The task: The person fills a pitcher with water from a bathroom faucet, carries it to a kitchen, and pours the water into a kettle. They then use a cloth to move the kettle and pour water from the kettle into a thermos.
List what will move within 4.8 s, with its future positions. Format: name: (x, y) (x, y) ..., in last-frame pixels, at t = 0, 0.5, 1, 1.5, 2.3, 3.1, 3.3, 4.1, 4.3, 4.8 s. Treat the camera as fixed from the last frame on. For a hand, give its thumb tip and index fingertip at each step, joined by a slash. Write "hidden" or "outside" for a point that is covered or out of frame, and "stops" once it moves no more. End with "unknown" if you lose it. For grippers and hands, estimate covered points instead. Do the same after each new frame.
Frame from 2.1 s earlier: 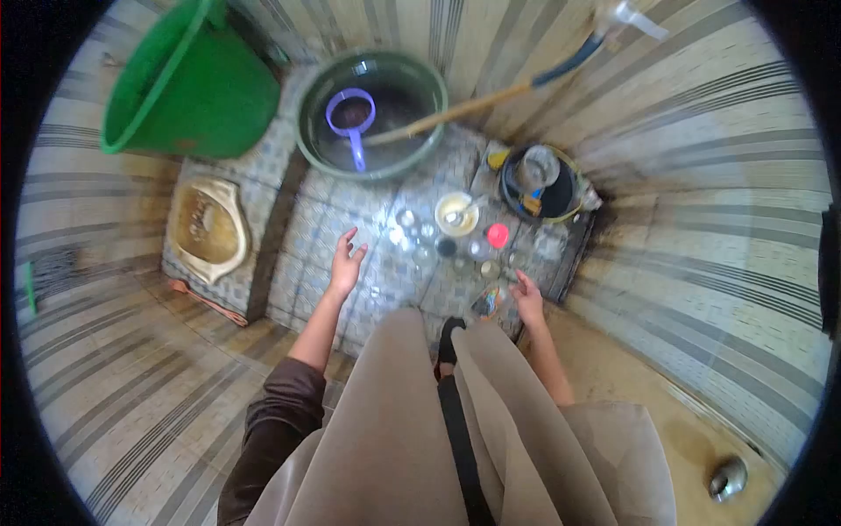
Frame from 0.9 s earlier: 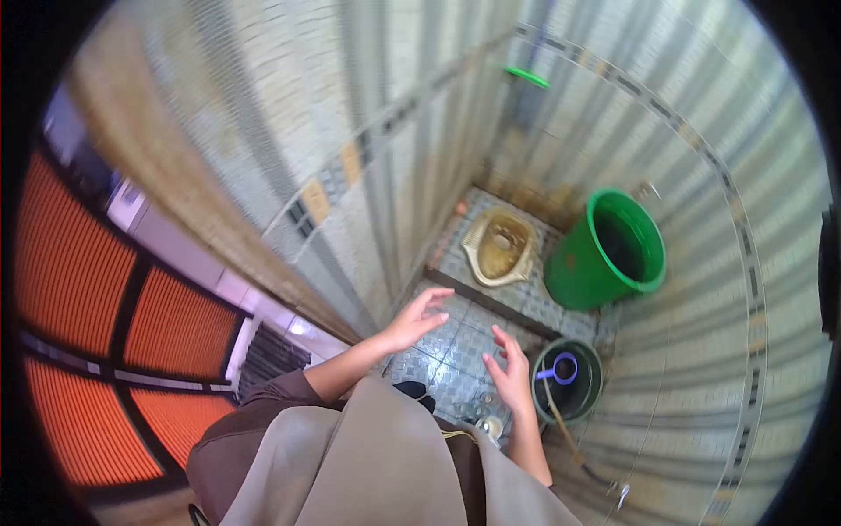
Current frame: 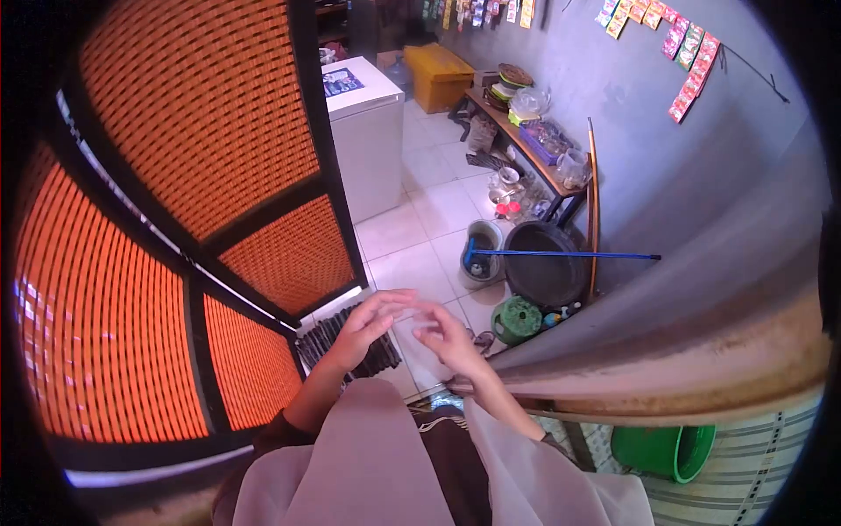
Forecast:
translucent plastic pitcher with utensils: (570, 166) (570, 166) (570, 166) (570, 166) (570, 166) (573, 166) (575, 159) (571, 117) (566, 126) (513, 149)
clear glass mug: hidden hidden hidden (560, 178) (560, 178) (555, 175) (553, 174) (564, 136) (549, 129) (460, 141)
left hand: (390, 315)/(407, 299) (427, 171)/(428, 165) (456, 102)/(456, 103) (504, 104)/(506, 107) (559, 167)/(560, 169) (562, 162)/(562, 167) (563, 156)/(564, 160) (561, 105)/(561, 113) (557, 113)/(555, 118) (517, 138)/(512, 137)
right hand: (416, 332)/(415, 304) (489, 179)/(493, 173) (504, 133)/(507, 133) (529, 141)/(535, 143) (551, 179)/(555, 185) (549, 181)/(547, 182) (547, 179)/(544, 179) (553, 140)/(549, 139) (535, 133)/(531, 132) (440, 148)/(441, 144)

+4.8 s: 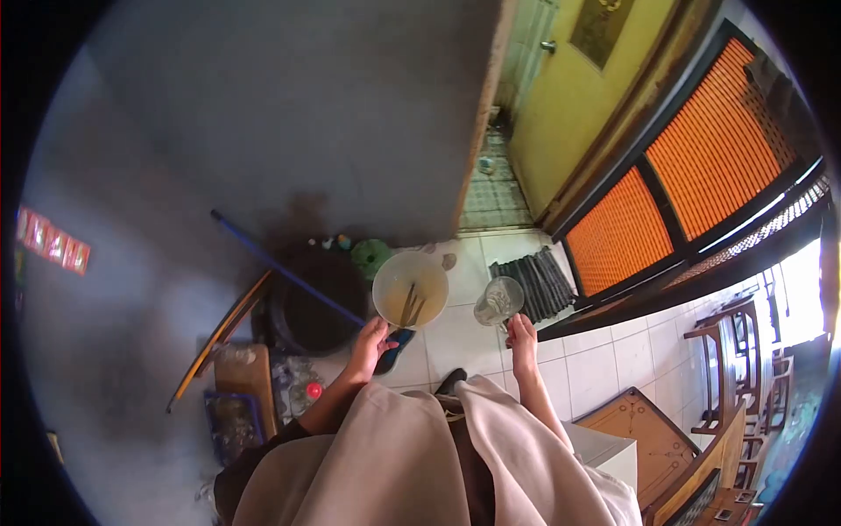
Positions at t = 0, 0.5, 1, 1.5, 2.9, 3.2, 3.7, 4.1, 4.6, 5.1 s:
translucent plastic pitcher with utensils: (410, 289) (518, 200) (538, 118) (525, 88) (416, 136) (412, 144) (414, 145) (414, 142) (414, 142) hidden
clear glass mug: (499, 301) (571, 188) (586, 141) (562, 97) (436, 123) (430, 139) (425, 143) (427, 120) hidden hidden
left hand: (383, 322)/(387, 330) (489, 225)/(493, 231) (520, 137)/(522, 142) (516, 108)/(519, 111) (417, 149)/(419, 152) (414, 158)/(415, 162) (419, 159)/(419, 162) (421, 154)/(415, 161) (405, 84)/(407, 87) (432, 66)/(431, 72)
right hand: (518, 312)/(510, 327) (580, 204)/(573, 211) (596, 161)/(591, 165) (572, 109)/(569, 113) (437, 129)/(437, 132) (431, 147)/(430, 148) (428, 151)/(431, 153) (442, 127)/(441, 126) (454, 75)/(449, 77) (438, 62)/(432, 63)

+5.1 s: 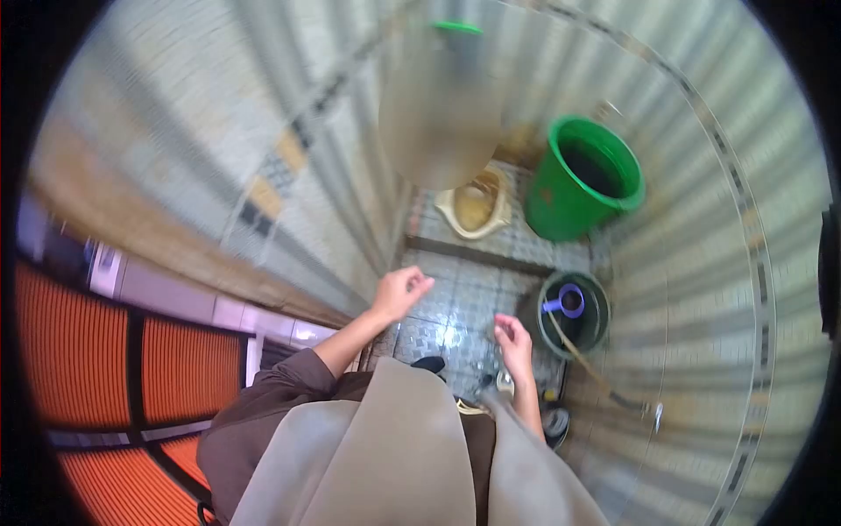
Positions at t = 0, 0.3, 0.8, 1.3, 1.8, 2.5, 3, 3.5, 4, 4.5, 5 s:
left hand: (430, 285)/(421, 283) (379, 330)/(376, 321) (243, 357)/(239, 348) (164, 321)/(163, 314) (138, 234)/(140, 231) (130, 181)/(132, 181) (129, 171)/(132, 172) (115, 190)/(115, 192) (95, 183)/(96, 184) (88, 193)/(88, 194) (76, 227)/(76, 229)
right hand: (496, 328)/(498, 317) (423, 328)/(418, 316) (280, 364)/(272, 358) (183, 312)/(179, 297) (176, 195)/(178, 186) (157, 171)/(158, 167) (148, 152)/(149, 151) (123, 165)/(121, 166) (107, 169)/(107, 168) (102, 175)/(101, 176) (87, 199)/(86, 200)

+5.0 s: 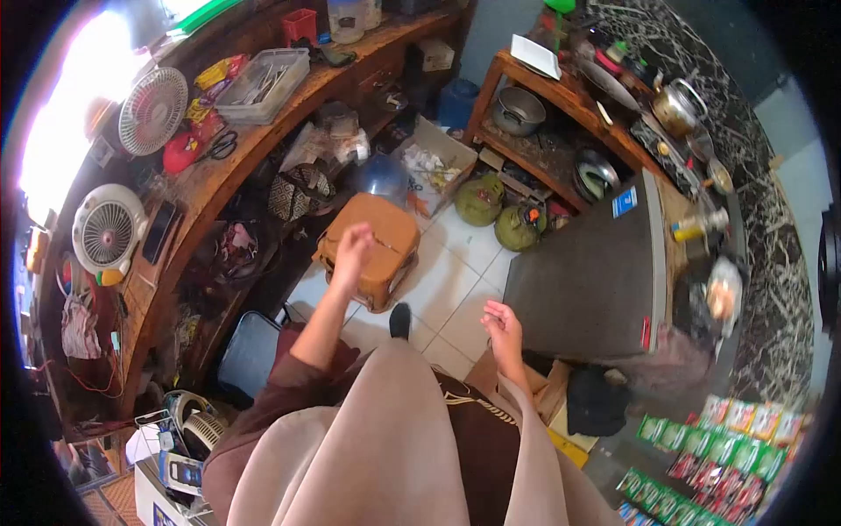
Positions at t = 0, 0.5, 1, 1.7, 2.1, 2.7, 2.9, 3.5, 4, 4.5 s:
olive green cloth: (336, 57) (336, 57) (347, 50) (561, 81) (610, 101) (619, 103) (626, 95) (621, 118) (624, 114) (604, 110)
left hand: (367, 237)/(368, 228) (364, 66)/(356, 65) (340, 52)/(332, 55) (553, 79)/(551, 77) (604, 98)/(602, 95) (614, 102)/(614, 97) (621, 93)/(626, 92) (616, 110)/(617, 106) (626, 95)/(626, 102) (618, 76)/(619, 79)
right hand: (485, 317)/(488, 302) (468, 138)/(467, 127) (416, 72)/(412, 65) (642, 120)/(645, 116) (661, 158)/(668, 156) (661, 156)/(659, 164) (663, 112)/(665, 117) (638, 119)/(639, 120) (636, 126)/(645, 130) (593, 147)/(580, 147)

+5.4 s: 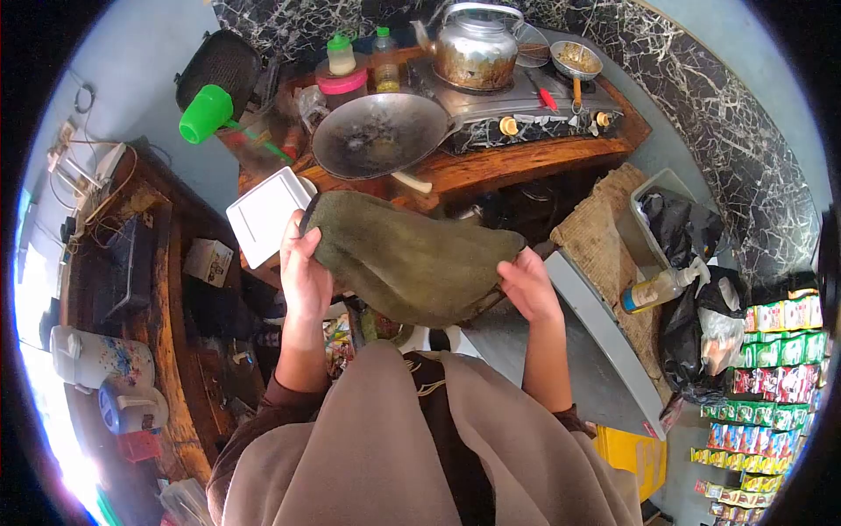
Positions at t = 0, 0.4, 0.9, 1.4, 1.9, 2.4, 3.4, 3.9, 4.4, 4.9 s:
olive green cloth: (410, 260) (385, 256) (373, 266) (413, 219) (483, 86) outside (485, 2) outside outside hidden
left hand: (312, 233)/(318, 207) (274, 231)/(280, 227) (258, 254)/(258, 252) (431, 178)/(428, 145) (469, 64)/(437, 24) outside (473, 8)/outside outside outside unknown
right hand: (513, 257)/(497, 232) (473, 265)/(477, 248) (476, 260)/(478, 255) (434, 170)/(455, 146) (514, 62)/(529, 48) outside (491, 13)/outside outside outside unknown

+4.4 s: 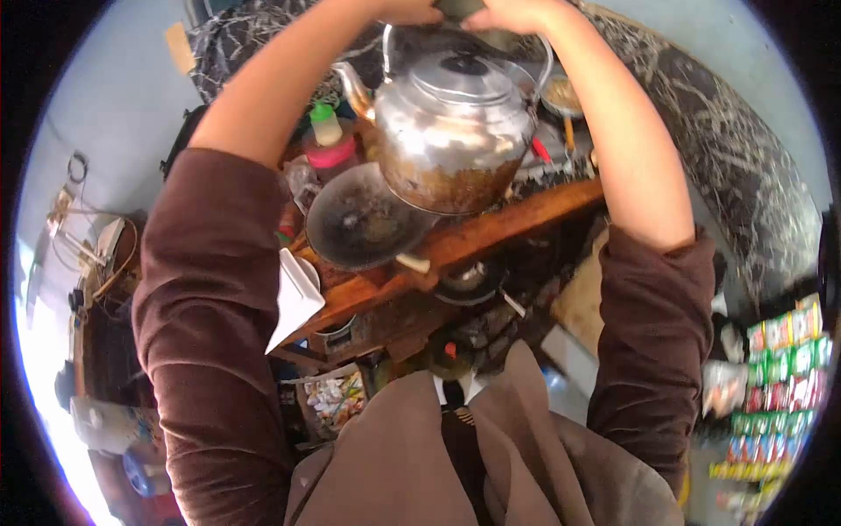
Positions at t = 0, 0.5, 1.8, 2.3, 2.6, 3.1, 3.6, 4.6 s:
steel kettle: (453, 131) hidden outside outside outside hidden hidden hidden

